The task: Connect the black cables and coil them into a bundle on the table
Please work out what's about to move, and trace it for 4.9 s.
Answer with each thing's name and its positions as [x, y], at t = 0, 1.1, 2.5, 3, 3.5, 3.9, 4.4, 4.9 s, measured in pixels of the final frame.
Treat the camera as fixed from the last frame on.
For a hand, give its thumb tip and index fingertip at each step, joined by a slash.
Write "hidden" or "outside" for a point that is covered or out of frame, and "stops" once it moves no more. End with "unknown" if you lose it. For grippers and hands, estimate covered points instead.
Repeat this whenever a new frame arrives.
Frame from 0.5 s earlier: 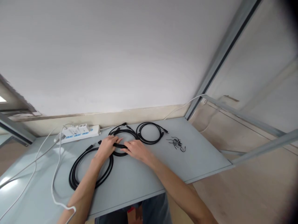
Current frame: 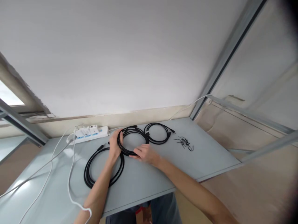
coiled black cable: [133, 141] [133, 140] [133, 141] [133, 140] [132, 138] [131, 137] [113, 125] [134, 139]
black twist tie: hidden hidden [181, 140] [145, 130] [139, 137] [146, 124] [151, 121] [144, 133]
left hand: [122, 132]/[124, 130] [135, 147]/[134, 149] [141, 147]/[136, 148] [139, 146]/[136, 148] [136, 144]/[131, 147] [133, 142]/[133, 143] [108, 133]/[109, 140] [139, 146]/[134, 149]
right hand: [130, 157]/[137, 154] [153, 140]/[152, 135] [181, 139]/[180, 142] [146, 131]/[146, 134] [145, 135]/[142, 138] [154, 128]/[150, 128] [156, 126]/[154, 127] [147, 131]/[145, 134]

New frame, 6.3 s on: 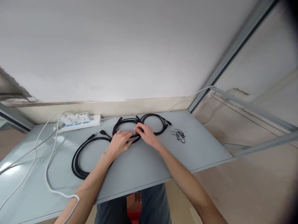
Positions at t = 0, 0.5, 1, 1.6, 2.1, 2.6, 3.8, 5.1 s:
coiled black cable: [127, 129] [127, 129] [127, 130] [127, 130] [127, 131] [126, 132] [128, 142] [127, 139]
left hand: [134, 138]/[133, 138] [132, 136]/[128, 139] [133, 136]/[127, 140] [133, 136]/[132, 136] [133, 136]/[129, 140] [133, 137]/[130, 135] [135, 148]/[134, 143] [137, 146]/[135, 141]
right hand: [134, 128]/[137, 133] [131, 142]/[131, 131] [130, 138]/[132, 135] [129, 135]/[133, 136] [130, 134]/[134, 136] [131, 133]/[133, 131] [137, 150]/[131, 145] [137, 145]/[135, 146]

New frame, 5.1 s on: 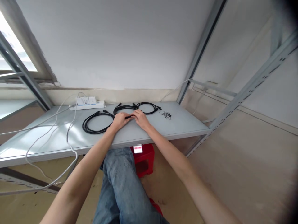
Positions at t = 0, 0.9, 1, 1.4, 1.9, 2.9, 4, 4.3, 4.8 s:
right hand: [132, 115]/[130, 117] [134, 117]/[127, 113] [133, 117]/[127, 114] [132, 117]/[129, 114] [131, 115]/[134, 108] [130, 116]/[126, 117] [134, 116]/[127, 113] [133, 115]/[126, 116] [134, 114]/[126, 109]

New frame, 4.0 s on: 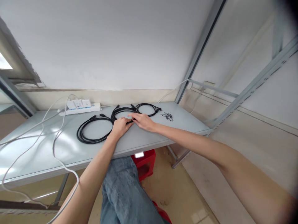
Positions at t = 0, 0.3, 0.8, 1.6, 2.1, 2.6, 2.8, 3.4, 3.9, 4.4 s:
right hand: [136, 120]/[128, 117] [135, 119]/[127, 121] [135, 118]/[127, 113] [133, 119]/[133, 117] [136, 119]/[132, 121] [134, 118]/[136, 121] [134, 118]/[135, 120] [133, 120]/[136, 123] [132, 120]/[134, 125] [135, 119]/[133, 120]

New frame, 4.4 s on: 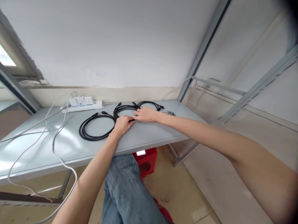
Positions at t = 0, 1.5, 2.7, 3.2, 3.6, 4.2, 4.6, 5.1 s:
right hand: [137, 117]/[134, 117] [137, 117]/[133, 118] [135, 119]/[137, 121] [132, 118]/[137, 124] [135, 118]/[133, 118] [133, 118]/[134, 119] [136, 120]/[135, 120] [137, 120]/[136, 121]

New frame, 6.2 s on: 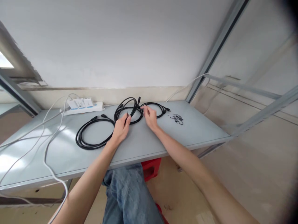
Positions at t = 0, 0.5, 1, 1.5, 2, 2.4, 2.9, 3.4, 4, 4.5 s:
coiled black cable: [128, 110] [128, 104] [126, 105] [122, 109] [129, 108] [134, 102] [131, 107] [130, 110] [128, 111] [128, 112]
left hand: [130, 117]/[130, 122] [126, 113]/[125, 120] [119, 109]/[115, 121] [111, 114]/[108, 123] [119, 111]/[118, 120] [125, 102]/[128, 105] [123, 105]/[122, 109] [138, 121]/[137, 117] [135, 118]/[130, 119] [136, 120]/[132, 122]
right hand: [146, 105]/[141, 109] [141, 109]/[138, 111] [141, 112]/[140, 113] [141, 110]/[141, 106] [142, 107]/[141, 103] [147, 95]/[151, 106] [141, 102]/[147, 109] [141, 104]/[145, 110] [152, 106]/[151, 114] [177, 114]/[176, 115]

